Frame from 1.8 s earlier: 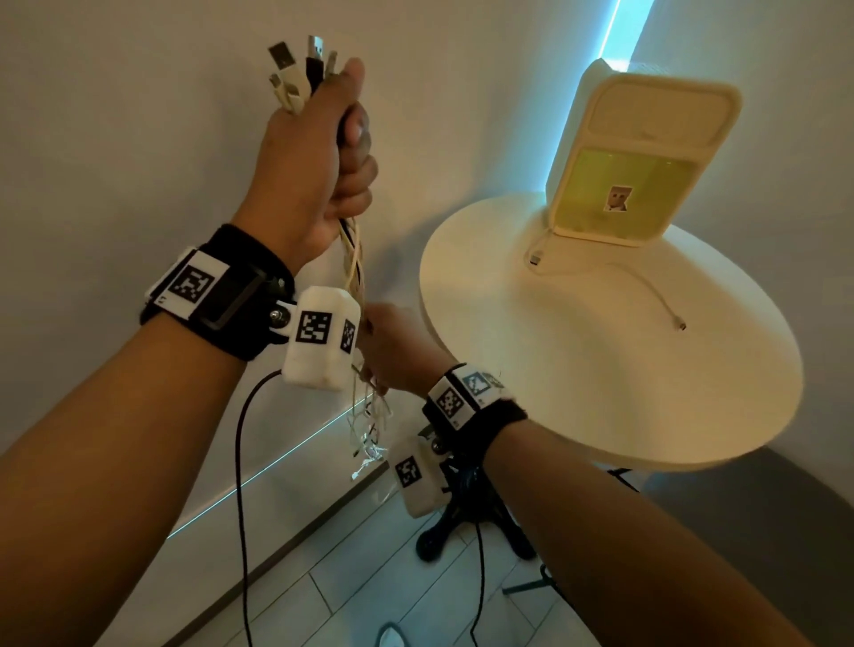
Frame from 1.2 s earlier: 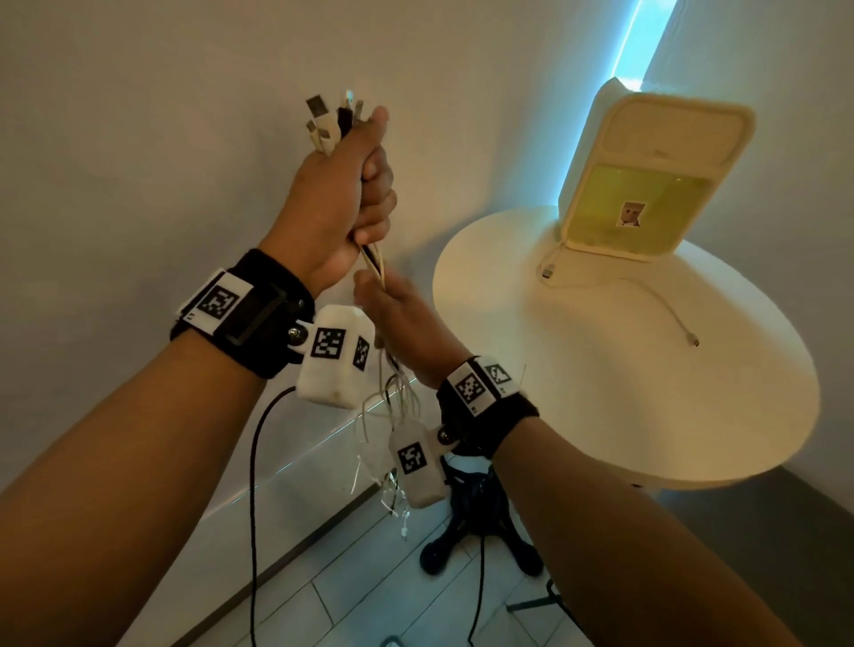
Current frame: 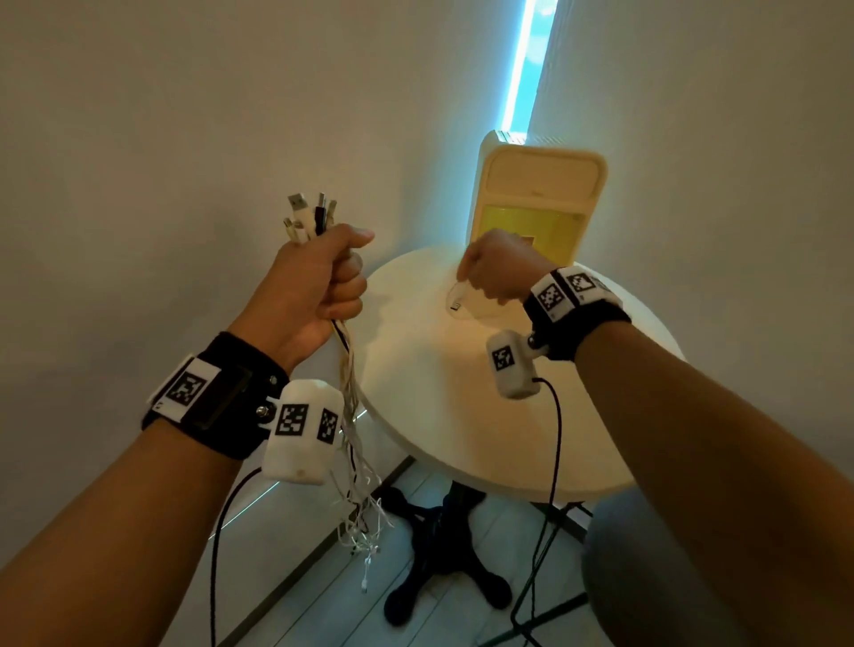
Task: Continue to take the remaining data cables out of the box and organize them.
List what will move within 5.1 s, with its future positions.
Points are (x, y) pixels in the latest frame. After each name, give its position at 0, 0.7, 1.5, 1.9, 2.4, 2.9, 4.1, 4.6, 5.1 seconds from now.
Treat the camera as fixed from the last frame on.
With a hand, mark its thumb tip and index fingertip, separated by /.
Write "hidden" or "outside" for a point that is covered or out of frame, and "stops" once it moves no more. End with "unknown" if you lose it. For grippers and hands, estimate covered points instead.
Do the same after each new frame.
bundle of white and black cables: (346, 350) (384, 363) (403, 378) (375, 389) (378, 363) (394, 371) (397, 379) (410, 359) (418, 397)
single white USB cable: (460, 312) (491, 316) (583, 301) (520, 296) (581, 328) (555, 319) hidden hidden hidden
left hand: (368, 241)/(330, 257) (416, 242)/(383, 263) (459, 245)/(462, 274) (428, 301)/(410, 299) (408, 216)/(404, 257) (467, 267)/(446, 276) (438, 243)/(457, 252) (452, 246)/(456, 262) (416, 200)/(376, 223)
right hand: (474, 269)/(462, 281) (483, 299)/(480, 301) (485, 220)/(486, 233) (561, 146)/(561, 155) (493, 219)/(505, 236) (446, 248)/(451, 257) (399, 208)/(403, 250) (410, 157)/(383, 167) (404, 249)/(386, 316)

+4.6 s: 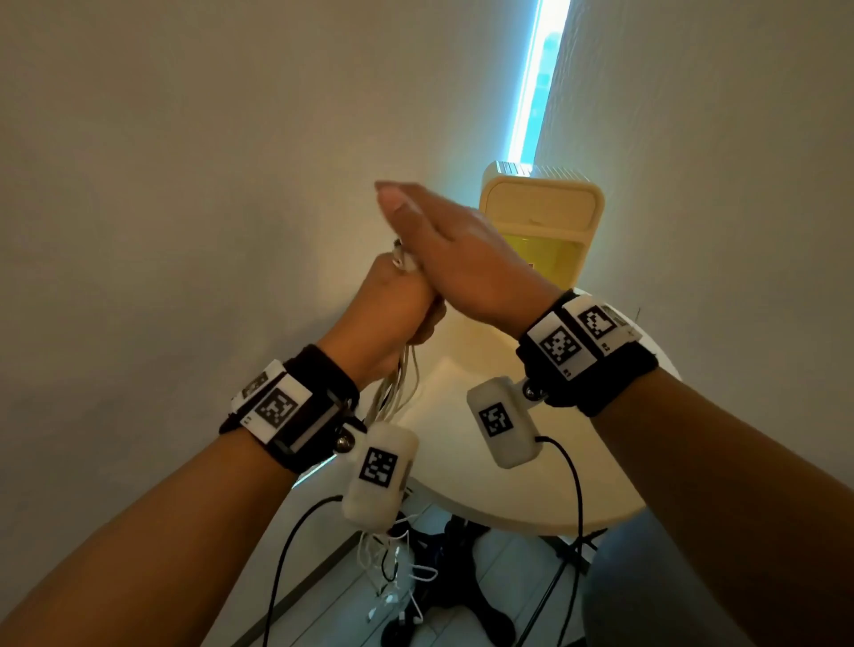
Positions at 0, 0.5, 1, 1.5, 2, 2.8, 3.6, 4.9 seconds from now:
bundle of white and black cables: (394, 383) (398, 421) (379, 370) (345, 367) (351, 398) (404, 325) (464, 327) (447, 268)
left hand: (440, 274)/(440, 290) (405, 230)/(363, 251) (371, 220)/(326, 232) (346, 182)/(305, 198) (356, 197)/(299, 225) (359, 262)/(304, 279) (404, 231)/(380, 243) (366, 219)/(352, 228)
right hand: (394, 191)/(373, 199) (390, 276)/(371, 340) (389, 360)/(362, 385) (354, 460)/(371, 433) (325, 308)/(316, 340) (418, 317)/(407, 351) (463, 311)/(455, 318) (468, 269)/(472, 311)

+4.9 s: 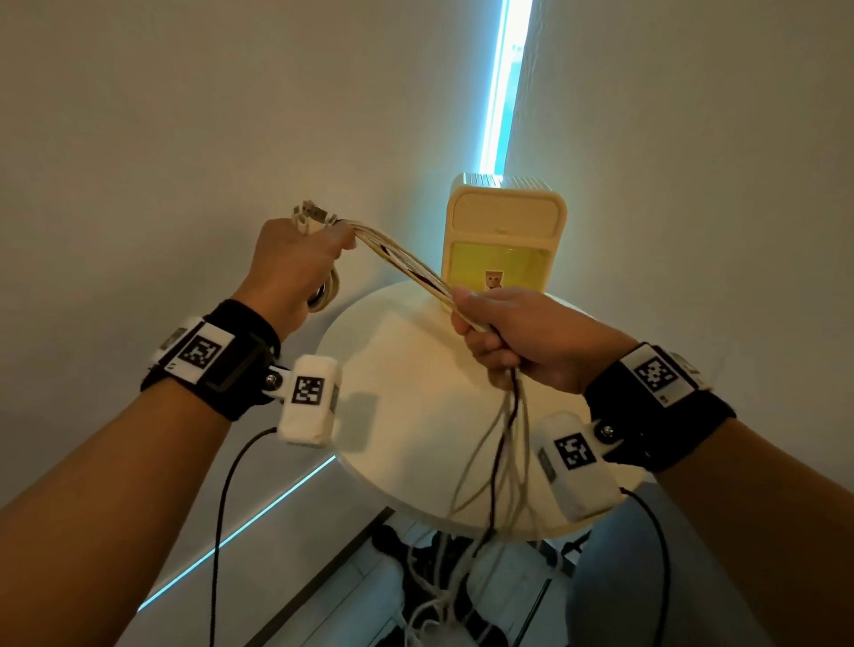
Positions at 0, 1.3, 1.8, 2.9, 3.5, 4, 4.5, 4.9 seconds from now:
bundle of white and black cables: (434, 284) (482, 363) (408, 335) (383, 362) (368, 353) (379, 294) (371, 327) (362, 348)
left hand: (352, 237)/(338, 248) (438, 266)/(416, 286) (357, 241)/(333, 258) (387, 229)/(367, 251) (372, 222)/(342, 244) (333, 242)/(294, 258) (387, 287)/(384, 289) (409, 279)/(383, 326)
right hand: (455, 286)/(460, 327) (448, 305)/(431, 299) (499, 351)/(483, 370) (364, 239)/(372, 250) (367, 259)/(367, 268) (390, 290)/(401, 327) (401, 321)/(416, 353) (396, 296)/(404, 329)

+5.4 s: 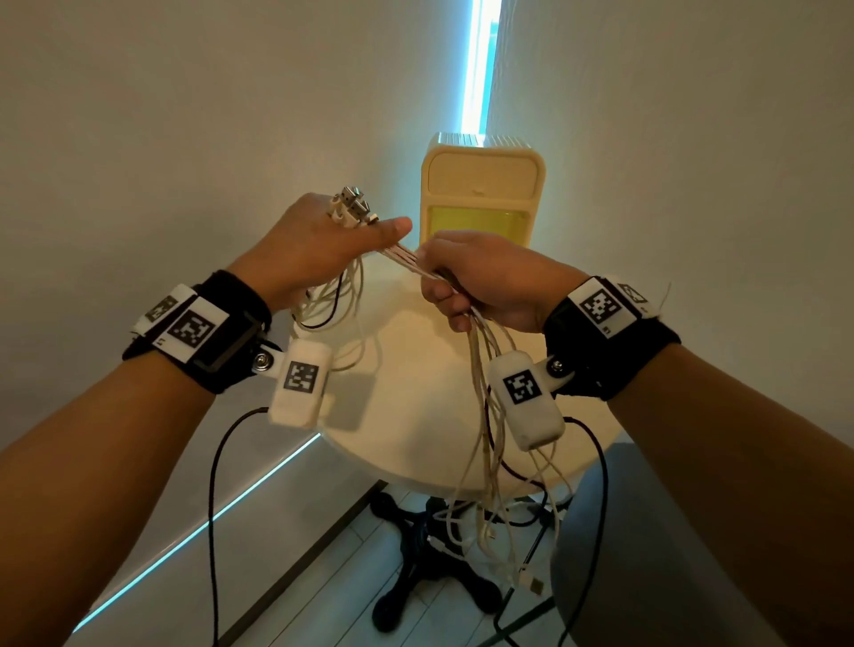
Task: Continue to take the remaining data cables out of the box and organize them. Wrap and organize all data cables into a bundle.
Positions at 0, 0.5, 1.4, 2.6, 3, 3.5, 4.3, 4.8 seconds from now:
bundle of white and black cables: (414, 264) (418, 266) (375, 220) (357, 234) (408, 256) (414, 256) (415, 250) (411, 269)
left hand: (404, 222)/(352, 244) (378, 209)/(340, 241) (363, 179)/(332, 208) (399, 234)/(375, 279) (380, 215)/(345, 243) (353, 209)/(322, 237) (345, 188)/(319, 221) (378, 215)/(339, 248)
right hand: (420, 260)/(416, 271) (464, 278)/(450, 290) (334, 235)/(354, 216) (396, 241)/(398, 278) (438, 270)/(419, 290) (502, 292)/(491, 305) (556, 320)/(543, 329) (479, 257)/(492, 190)

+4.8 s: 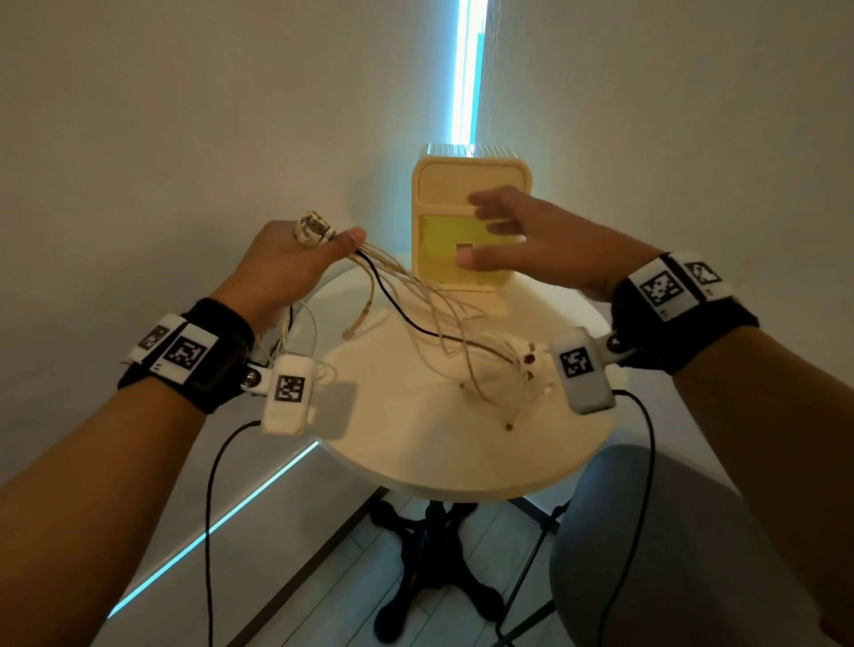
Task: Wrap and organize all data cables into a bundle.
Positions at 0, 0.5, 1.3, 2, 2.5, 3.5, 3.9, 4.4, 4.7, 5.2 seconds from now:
bundle of white and black cables: (394, 277) (400, 248) (376, 331) (365, 259) (488, 316) (441, 298) (428, 326) (438, 354) (418, 338) (416, 374)
left hand: (361, 228)/(324, 259) (402, 186)/(385, 220) (335, 156)/(307, 202) (330, 200)/(299, 195) (394, 201)/(392, 266) (442, 208)/(432, 248) (404, 202)/(396, 231) (394, 195)/(402, 226) (405, 206)/(387, 231) (446, 295)/(441, 291)
right hand: (454, 266)/(468, 202) (457, 224)/(466, 250) (331, 270)/(342, 275) (383, 251)/(406, 285) (408, 225)/(419, 258) (434, 254)/(413, 249) (406, 263)/(393, 222) (399, 263)/(398, 259) (399, 271)/(396, 248) (410, 157)/(385, 203)

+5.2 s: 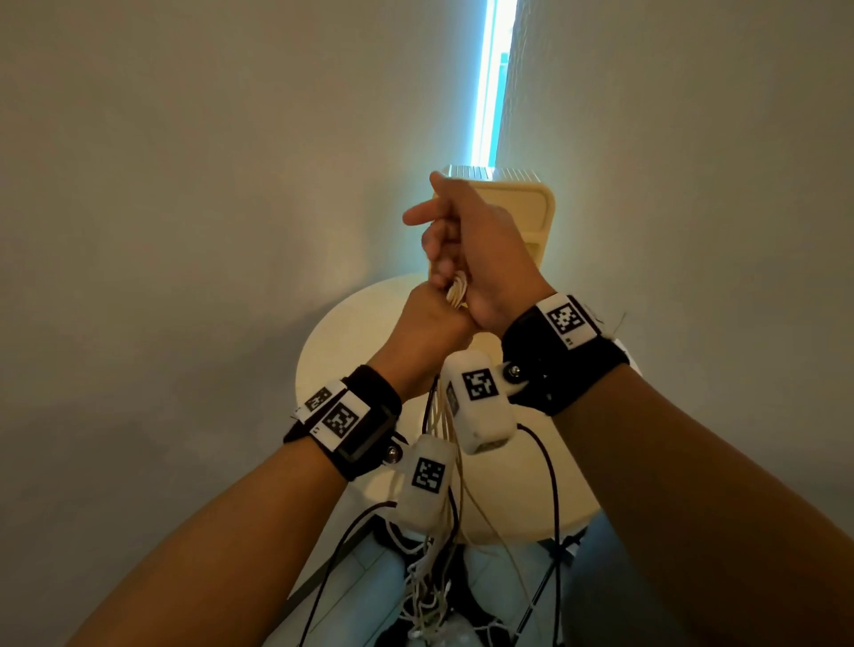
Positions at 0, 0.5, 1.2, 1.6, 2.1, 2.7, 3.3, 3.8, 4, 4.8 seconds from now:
bundle of white and black cables: (438, 407) (427, 403) (467, 417) (475, 414) (488, 392) (452, 332) (460, 310) (525, 259) (517, 259) (505, 304)
left hand: (471, 323)/(467, 321) (463, 316)/(461, 325) (412, 205)/(415, 275) (424, 202)/(408, 267) (427, 204)/(409, 258) (475, 230)/(449, 280) (501, 243)/(490, 303) (509, 232)/(493, 283) (502, 239)/(486, 289) (522, 254)/(502, 277)
right hand: (441, 182)/(412, 228) (459, 198)/(443, 240) (412, 314)/(427, 362) (417, 311)/(424, 349) (449, 370)/(449, 391) (473, 316)/(487, 316) (474, 290)/(494, 261) (523, 282)/(514, 265) (518, 268)/(519, 282) (491, 254)/(475, 277)

